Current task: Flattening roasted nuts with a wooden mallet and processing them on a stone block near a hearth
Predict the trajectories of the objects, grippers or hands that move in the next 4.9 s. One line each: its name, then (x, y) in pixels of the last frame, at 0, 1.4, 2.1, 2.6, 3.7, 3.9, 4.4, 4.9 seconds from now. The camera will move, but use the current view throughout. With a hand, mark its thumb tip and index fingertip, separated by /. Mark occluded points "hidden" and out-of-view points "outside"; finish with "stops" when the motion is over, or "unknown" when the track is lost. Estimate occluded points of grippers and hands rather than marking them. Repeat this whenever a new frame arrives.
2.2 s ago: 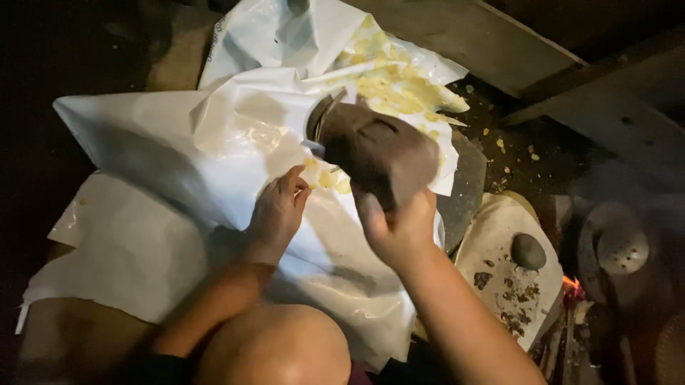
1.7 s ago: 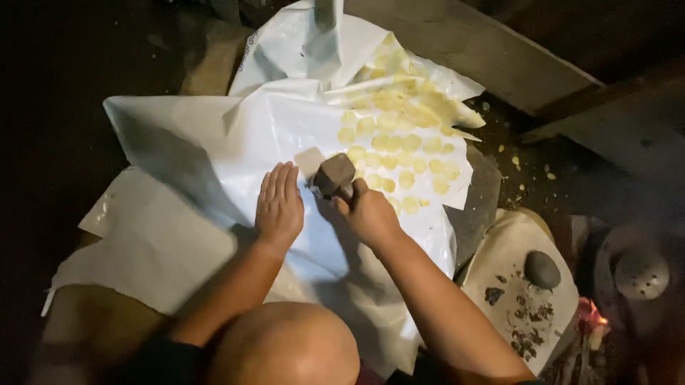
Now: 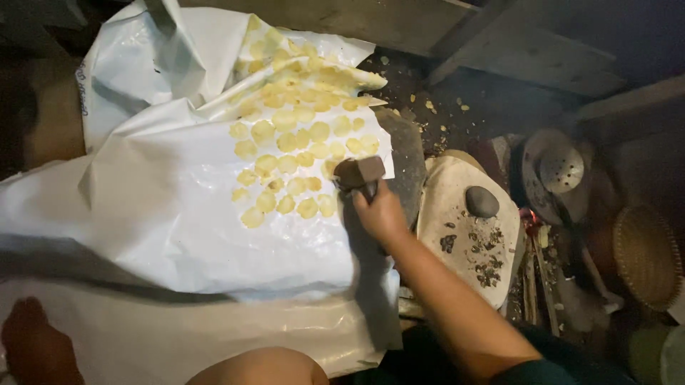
wooden-handled mallet: (362, 176) (379, 143) (355, 165) (330, 204) (343, 211) stops
perforated metal ladle: (561, 170) (561, 170) (561, 170) (561, 170) (567, 167) (587, 168) (563, 178) (579, 165)
left hand: (39, 328)/(26, 302) (266, 188)/(240, 161) (259, 194)/(232, 157) (243, 141)/(219, 107) (465, 265)/(470, 228) (470, 256)/(478, 233) (471, 256)/(488, 242) (472, 253)/(484, 243)
right hand: (361, 197)/(374, 191) (372, 169)/(385, 171) (354, 189)/(368, 186) (331, 229)/(347, 214) (570, 246)/(585, 239) (589, 257)/(592, 246) (594, 253)/(584, 251) (575, 258)/(579, 246)

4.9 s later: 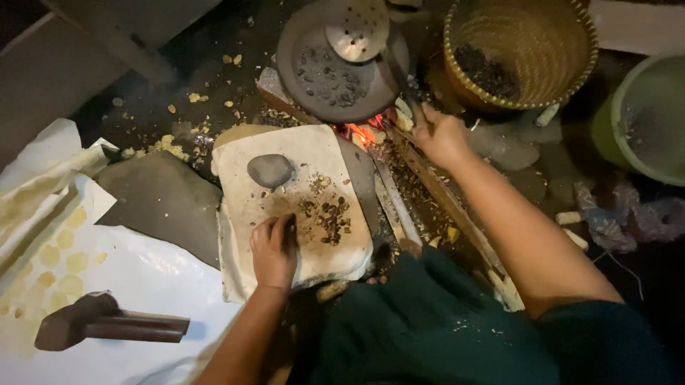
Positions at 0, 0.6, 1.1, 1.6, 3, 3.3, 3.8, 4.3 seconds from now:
round grey stone: (270, 170) (266, 170) (313, 196) (305, 199) (284, 208) (298, 202) (304, 213) (295, 203)
perforated metal ladle: (356, 27) (346, 38) stops
left hand: (295, 227)/(293, 212) (294, 229)/(290, 223) (292, 229)/(281, 217) (286, 232)/(281, 226) (293, 227)/(280, 219) (283, 235)/(279, 228) (291, 225)/(284, 223) (283, 237)/(281, 227)
right hand: (421, 131)/(424, 111) (277, 192)/(265, 168) (314, 211)/(304, 187) (307, 214)/(302, 193) (294, 221)/(284, 197) (301, 216)/(295, 195) (308, 227)/(303, 208) (298, 215)/(297, 192)

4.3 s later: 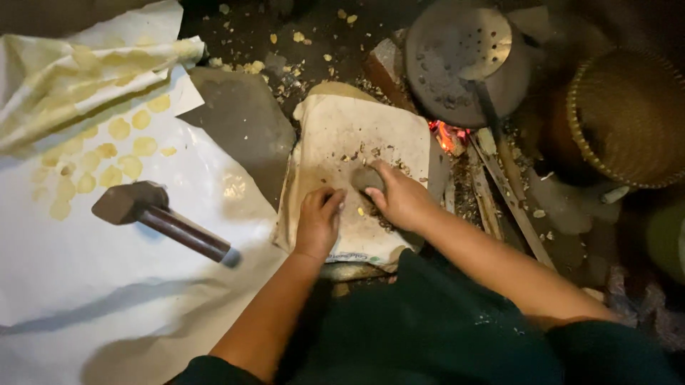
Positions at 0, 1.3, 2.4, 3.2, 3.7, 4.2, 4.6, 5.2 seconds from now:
round grey stone: (366, 179) (365, 182) (352, 179) (357, 169) (359, 165) (385, 154) stops
left hand: (341, 206)/(344, 195) (336, 203)/(343, 191) (331, 201)/(329, 196) (348, 205)/(340, 176) (344, 206)/(339, 180) (349, 192)/(354, 192) (329, 190)/(333, 186) (333, 201)/(333, 201)
right hand: (370, 191)/(374, 169) (367, 193)/(369, 172) (354, 195)/(360, 179) (362, 180)/(362, 157) (366, 183)/(358, 160) (391, 211)/(383, 200) (387, 196)/(391, 194) (374, 181)/(374, 184)

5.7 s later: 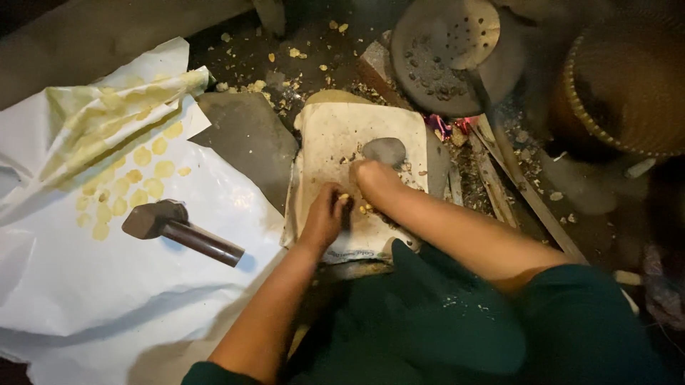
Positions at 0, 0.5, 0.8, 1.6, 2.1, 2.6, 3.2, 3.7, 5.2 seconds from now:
round grey stone: (384, 152) (384, 152) (384, 152) (384, 152) (384, 152) (378, 149) (388, 218) (407, 222) (404, 191)
handful of yellow nut kernels: (362, 206) (359, 205) (361, 208) (364, 215) (358, 222) (319, 210) hidden hidden (351, 227)
left hand: (346, 200)/(347, 195) (353, 203)/(343, 204) (364, 209)/(359, 206) (354, 200)/(363, 200) (350, 200)/(365, 205) (315, 192)/(320, 199) (371, 227)/(371, 227) (376, 232)/(380, 223) (349, 208)/(357, 209)
right hand: (357, 183)/(360, 181) (374, 203)/(372, 198) (372, 206)/(371, 202) (375, 212)/(373, 203) (380, 211)/(380, 205) (374, 173)/(368, 150) (388, 230)/(389, 203) (404, 218)/(412, 206) (392, 214)/(390, 217)

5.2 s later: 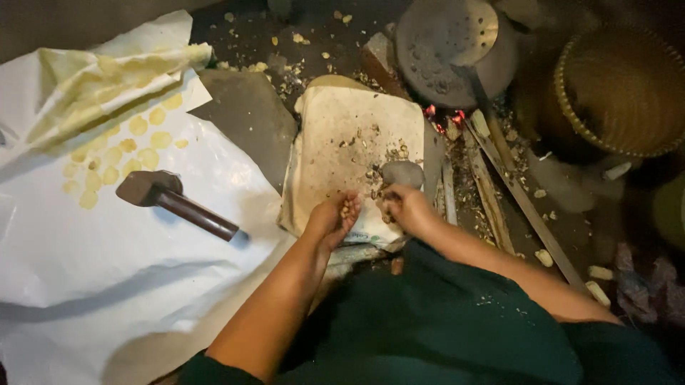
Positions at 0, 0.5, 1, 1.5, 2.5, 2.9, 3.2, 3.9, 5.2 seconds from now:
wooden-handled mallet: (165, 197) (165, 197) (165, 197) (165, 197) (146, 127) (168, 151) (157, 161) (154, 162) (97, 155)
left hand: (346, 191)/(354, 194) (381, 210)/(380, 204) (352, 193)/(369, 188) (259, 149)/(275, 142) (175, 167)/(173, 163) (155, 184)/(149, 175) (148, 188)/(144, 186) (134, 193)/(126, 190) (124, 206)/(106, 202)
right hand: (389, 198)/(386, 201) (383, 202)/(387, 215) (394, 195)/(390, 201) (392, 213)/(390, 201) (169, 160)/(189, 151) (186, 170)/(208, 154) (177, 175)/(196, 158) (181, 184)/(199, 169) (134, 188)/(157, 169)

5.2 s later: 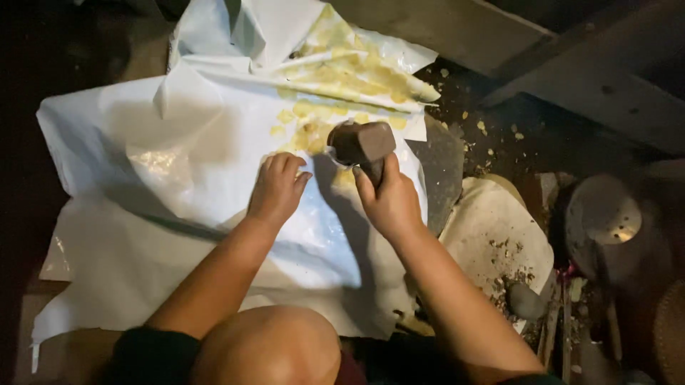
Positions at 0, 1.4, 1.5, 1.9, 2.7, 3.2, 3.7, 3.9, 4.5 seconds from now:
wooden-handled mallet: (364, 147) (324, 159) (332, 145) (325, 165) (334, 147) (318, 149) (313, 133) (298, 165) (281, 170)
left hand: (310, 179)/(304, 168) (290, 183)/(288, 177) (289, 184)/(286, 178) (282, 182)/(283, 181) (294, 174)/(292, 166) (274, 184)/(271, 171) (290, 183)/(280, 178) (281, 191)/(264, 175) (256, 191)/(250, 186)
right hand: (355, 184)/(377, 179) (331, 186)/(349, 179) (334, 179)/(356, 172) (333, 194)/(350, 188) (340, 181)/(346, 177) (318, 175)/(343, 162) (323, 174)/(339, 164) (309, 193)/(315, 185) (297, 197)/(314, 183)

